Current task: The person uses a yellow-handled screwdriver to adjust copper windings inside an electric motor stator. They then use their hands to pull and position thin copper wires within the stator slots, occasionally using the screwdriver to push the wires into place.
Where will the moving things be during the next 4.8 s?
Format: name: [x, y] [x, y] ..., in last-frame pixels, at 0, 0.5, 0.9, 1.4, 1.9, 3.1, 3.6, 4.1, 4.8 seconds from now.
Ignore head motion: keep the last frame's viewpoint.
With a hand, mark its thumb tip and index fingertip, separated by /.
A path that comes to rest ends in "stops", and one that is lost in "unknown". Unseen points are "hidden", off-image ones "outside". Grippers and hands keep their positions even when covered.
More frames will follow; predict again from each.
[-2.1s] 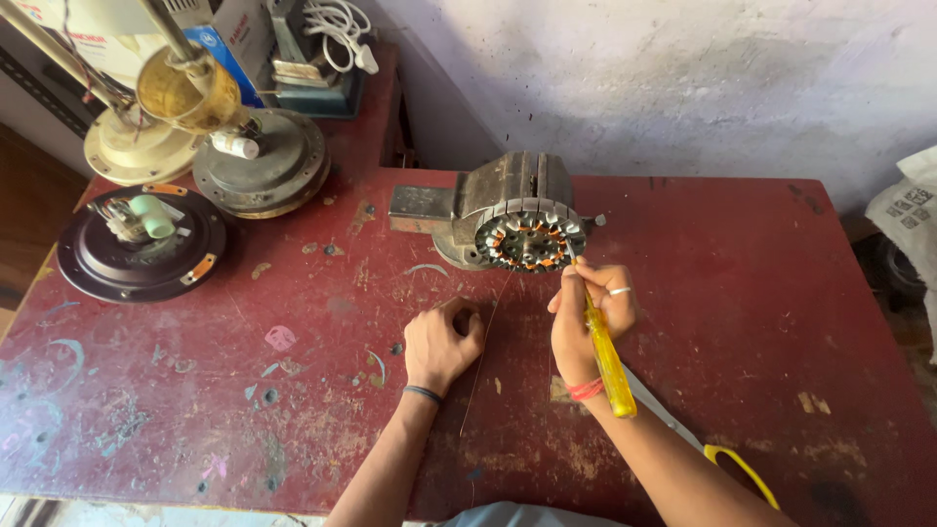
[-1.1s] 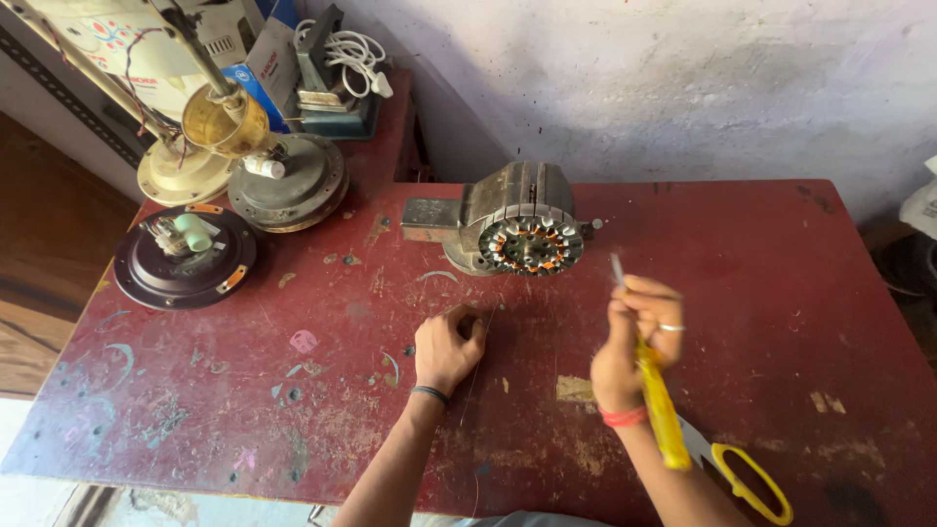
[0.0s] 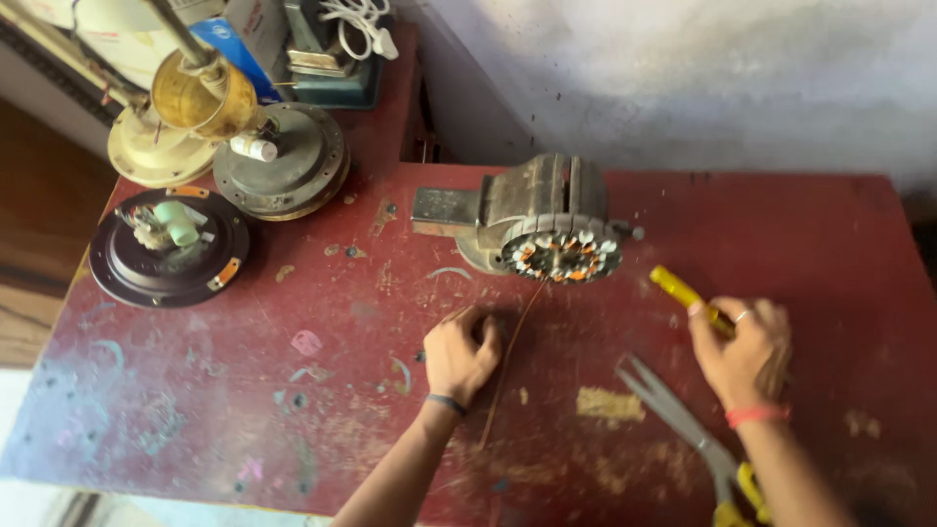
yellow-handled screwdriver: [725, 322] [697, 349] [740, 382] stops
thin copper wire: [507, 359] [507, 359] [507, 359] [550, 369] [527, 352] [563, 310] [538, 289] [527, 301] [525, 313]
left hand: [490, 319]/[486, 319] [476, 313]/[476, 319] [488, 361]/[518, 376] [523, 489]/[530, 481] [532, 322]/[545, 273] [516, 256]/[536, 267] [528, 261]/[548, 273] [526, 266]/[547, 272] [524, 269]/[526, 278]
right hand: [697, 309]/[715, 309] [723, 304]/[732, 323] [737, 314]/[734, 313] [554, 294]/[544, 292] [526, 413]/[518, 405] [557, 212]/[559, 204] [546, 193]/[547, 185] [538, 195]/[545, 182] [551, 197]/[555, 187]

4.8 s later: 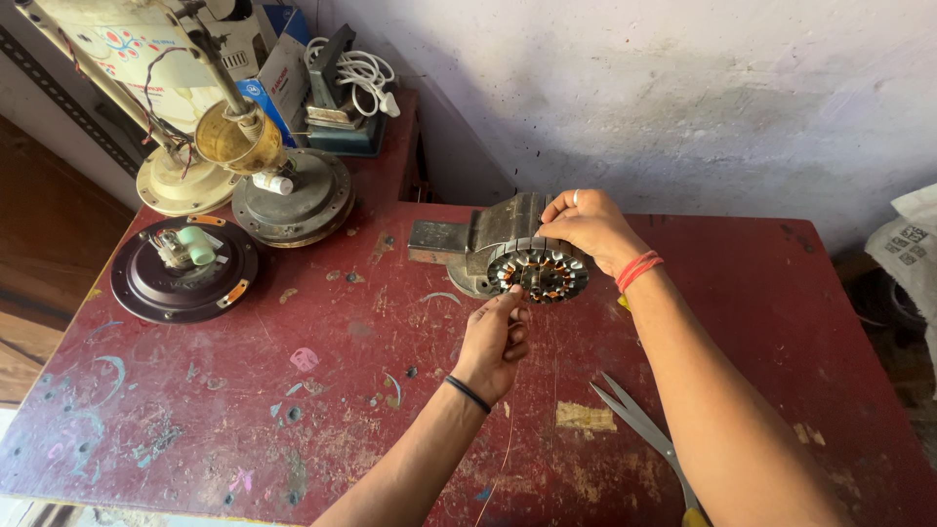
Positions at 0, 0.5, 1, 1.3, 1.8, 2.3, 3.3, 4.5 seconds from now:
yellow-handled screwdriver: [624, 302] [624, 302] [624, 302] [624, 302] [624, 302] [624, 302] [675, 347] [659, 350]
thin copper wire: [517, 329] [519, 328] [542, 353] [538, 361] [542, 378] [520, 354] [519, 360] [527, 347]
left hand: [516, 290]/[518, 298] [517, 322]/[525, 326] [525, 383]/[534, 386] [528, 419]/[539, 418] [524, 466]/[541, 456] [508, 301]/[489, 256] [531, 266]/[533, 222] [525, 309]/[538, 287]
right hand: [541, 229]/[545, 221] [544, 229]/[547, 223] [559, 221]/[561, 220] [600, 263]/[602, 263] [539, 301]/[531, 296] [513, 416]/[504, 412] [681, 359]/[678, 347] [527, 373]/[523, 365]

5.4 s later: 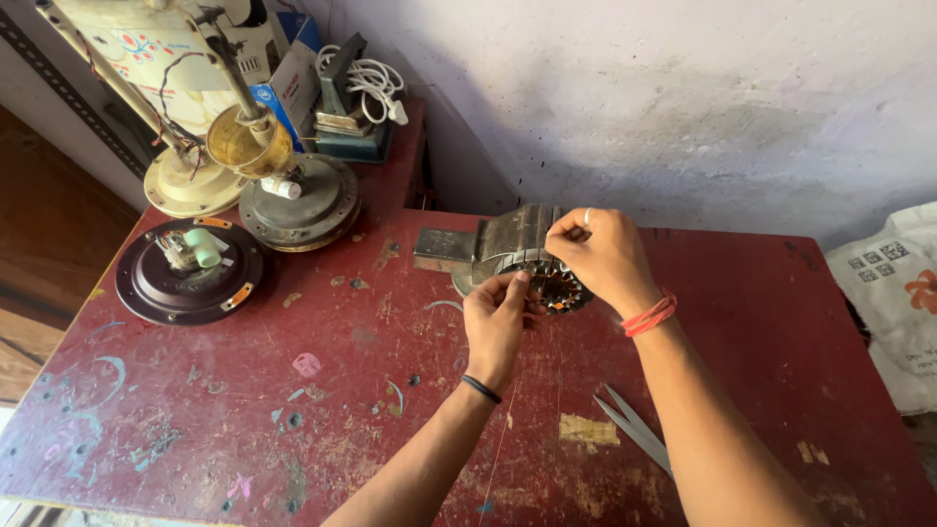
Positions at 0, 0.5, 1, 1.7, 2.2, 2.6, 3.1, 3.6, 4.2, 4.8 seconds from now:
thin copper wire: [530, 315] [527, 315] [531, 315] [539, 342] [543, 360] [549, 374] [515, 388] [559, 388] [539, 350] [525, 342]
left hand: [521, 273]/[531, 279] [526, 269]/[530, 281] [534, 275]/[539, 289] [530, 351]/[539, 346] [530, 397]/[539, 392] [530, 448]/[547, 448] [517, 331]/[533, 331] [554, 526]/outside [541, 325]/[557, 293] [543, 299]/[550, 300]
right hand: [553, 239]/[556, 237] [543, 242]/[542, 233] [542, 243]/[547, 234] [543, 244]/[543, 243] [586, 237]/[594, 229] [548, 329]/[541, 322] [476, 513]/[474, 503] [571, 339]/[553, 344] [547, 374]/[539, 366] [524, 360]/[529, 366]

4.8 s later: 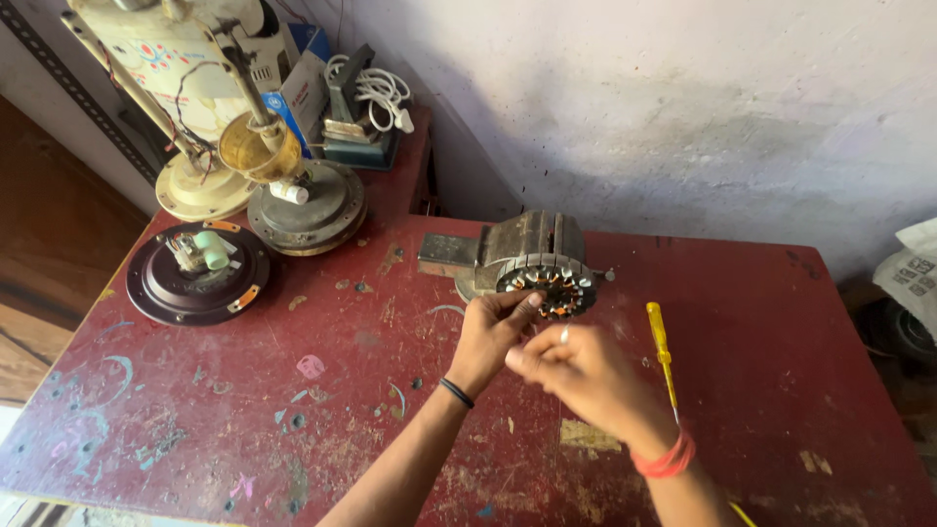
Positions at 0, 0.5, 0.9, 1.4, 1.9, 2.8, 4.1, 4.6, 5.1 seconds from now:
thin copper wire: [520, 344] [546, 317] [539, 315] [537, 320] [536, 321] [537, 350] [540, 374] [550, 376] [540, 367]
left hand: [536, 300]/[544, 302] [527, 286]/[539, 302] [534, 292]/[546, 306] [537, 300]/[550, 304] [529, 298]/[544, 306] [529, 359]/[531, 348] [524, 449]/[537, 448] [517, 469]/[536, 462] [484, 397]/[514, 375]
right hand: [518, 360]/[523, 367] [554, 253]/[551, 255] [552, 236]/[550, 238] [552, 233]/[540, 233] [538, 242]/[537, 246] [541, 244]/[547, 251] [546, 241]/[547, 245] [574, 294]/[570, 296] [542, 373]/[537, 370]

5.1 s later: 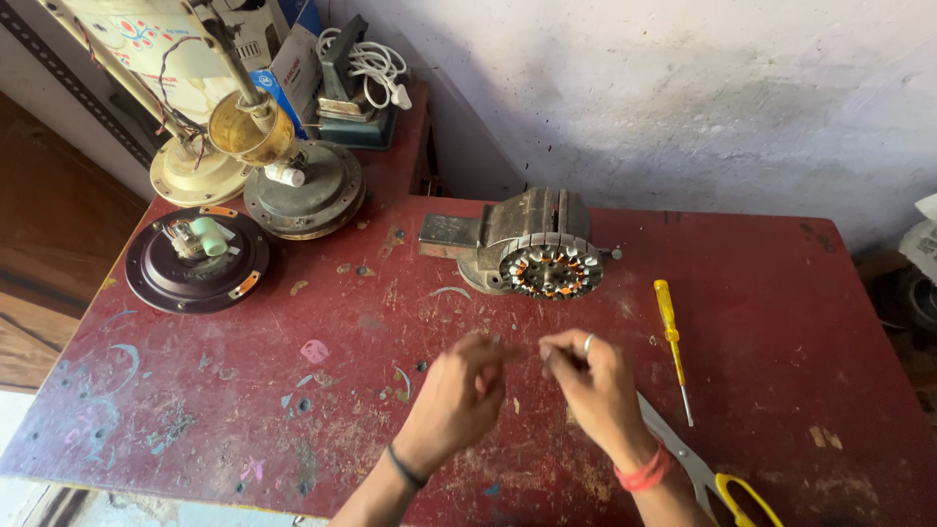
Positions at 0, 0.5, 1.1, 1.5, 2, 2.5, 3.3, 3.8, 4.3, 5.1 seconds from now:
thin copper wire: [545, 348] [549, 344] [545, 289] [540, 287] [538, 287] [538, 295] [540, 317] [547, 344] [551, 352] [542, 351]
left hand: [489, 379]/[518, 358] [542, 295]/[544, 282] [528, 265]/[547, 277] [529, 258]/[550, 265] [528, 261]/[550, 268] [528, 269]/[548, 274] [533, 313]/[547, 314] [534, 352]/[549, 354] [531, 380]/[549, 381] [511, 412]/[532, 398]
right hand: [547, 355]/[542, 351] [557, 372]/[550, 371] [553, 217]/[556, 218] [555, 213]/[558, 212] [543, 220]/[542, 212] [540, 222]/[543, 215] [544, 227]/[542, 224] [564, 216]/[561, 209] [584, 272]/[582, 265] [545, 359]/[539, 355]

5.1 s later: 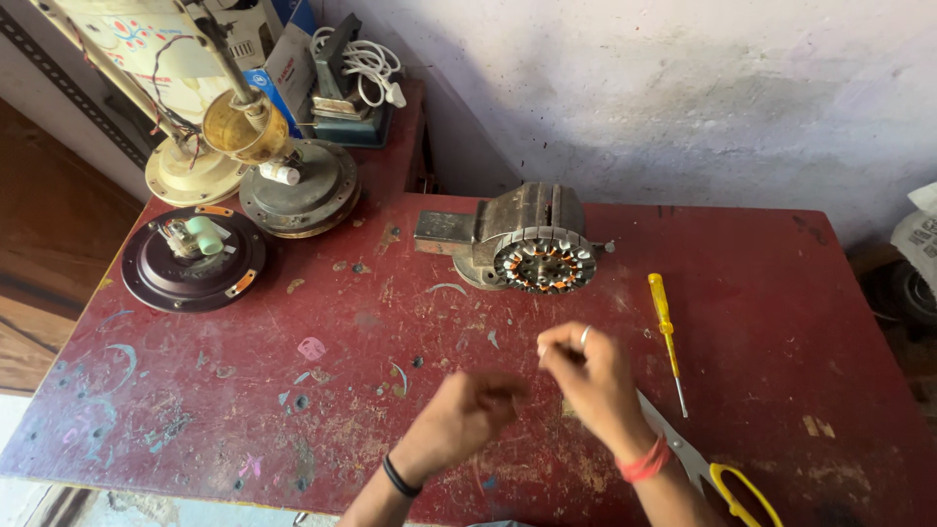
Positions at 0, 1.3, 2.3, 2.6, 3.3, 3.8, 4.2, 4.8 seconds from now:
thin copper wire: [542, 344] [537, 292] [560, 288] [544, 274] [539, 291] [550, 321] [545, 336] [542, 350]
left hand: [511, 405]/[532, 391] [526, 257]/[536, 218] [534, 261]/[531, 250] [533, 258]/[529, 252] [533, 279]/[520, 272] [547, 323]/[561, 333] [533, 353]/[549, 362] [528, 396]/[541, 407]
right hand: [545, 352]/[539, 348] [542, 252]/[541, 262] [571, 232]/[570, 228] [552, 208]/[552, 205] [549, 214]/[549, 210] [551, 217]/[549, 215] [552, 219]/[550, 219] [570, 210]/[566, 208]

